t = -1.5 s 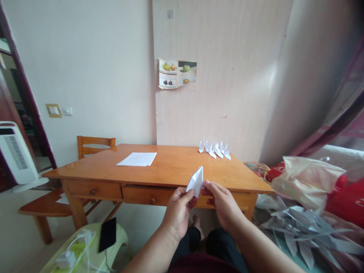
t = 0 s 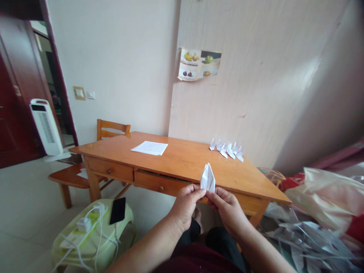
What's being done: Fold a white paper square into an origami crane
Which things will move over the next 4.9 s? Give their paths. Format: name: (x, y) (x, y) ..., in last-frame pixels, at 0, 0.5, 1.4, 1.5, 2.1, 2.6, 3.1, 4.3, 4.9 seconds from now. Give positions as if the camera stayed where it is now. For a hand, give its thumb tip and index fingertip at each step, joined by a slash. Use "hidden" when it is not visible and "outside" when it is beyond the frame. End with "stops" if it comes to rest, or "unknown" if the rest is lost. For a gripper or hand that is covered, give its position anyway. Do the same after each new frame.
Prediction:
partly folded white paper crane: (208, 179) (207, 179) (208, 177) (208, 177) (207, 178) (207, 178) (208, 181) (201, 190) (200, 189)
left hand: (208, 190)/(207, 194) (206, 190)/(204, 194) (205, 187)/(205, 193) (204, 186)/(205, 192) (204, 186)/(205, 194) (205, 188)/(203, 194) (205, 190)/(203, 197) (198, 182)/(198, 188) (210, 193)/(213, 193)
right hand: (207, 191)/(208, 201) (207, 192)/(205, 199) (207, 190)/(205, 199) (208, 189)/(205, 199) (209, 187)/(205, 199) (210, 188)/(208, 199) (210, 190)/(208, 201) (199, 200)/(198, 212) (200, 201)/(200, 215)

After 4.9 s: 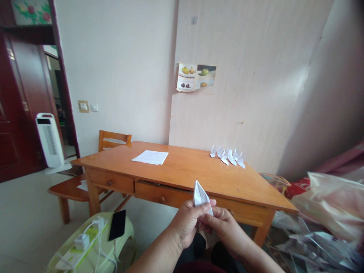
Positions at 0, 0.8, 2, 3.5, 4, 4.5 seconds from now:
partly folded white paper crane: (201, 199) (200, 205) (202, 200) (197, 205) stops
left hand: (212, 204)/(215, 203) (201, 191)/(206, 196) (199, 193)/(203, 191) (194, 189)/(195, 189) stops
right hand: (202, 213)/(203, 228) (199, 219)/(202, 233) (200, 214)/(201, 228) (196, 220)/(199, 236) stops

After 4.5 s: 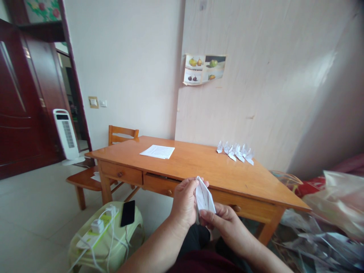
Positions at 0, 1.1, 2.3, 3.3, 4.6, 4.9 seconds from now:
partly folded white paper crane: (204, 197) (203, 199) (207, 193) (212, 189) (215, 182) (215, 182)
left hand: (201, 180)/(201, 181) (198, 180)/(198, 183) (219, 198)/(223, 200) (202, 179)/(205, 186) (215, 192)/(216, 196) (215, 192)/(213, 201)
right hand: (204, 211)/(206, 227) (202, 213)/(204, 227) (207, 207)/(207, 220) (210, 201)/(207, 213) (218, 194)/(212, 206) (218, 194)/(214, 207)

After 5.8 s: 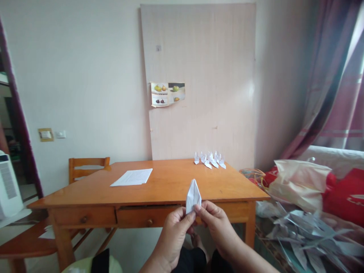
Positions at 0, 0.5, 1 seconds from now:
partly folded white paper crane: (193, 197) (199, 201) (202, 206)
left hand: (197, 211)/(199, 216) (201, 216)/(201, 225) (203, 221)/(202, 230)
right hand: (198, 207)/(200, 219) (196, 213)/(192, 217) (199, 207)/(193, 207)

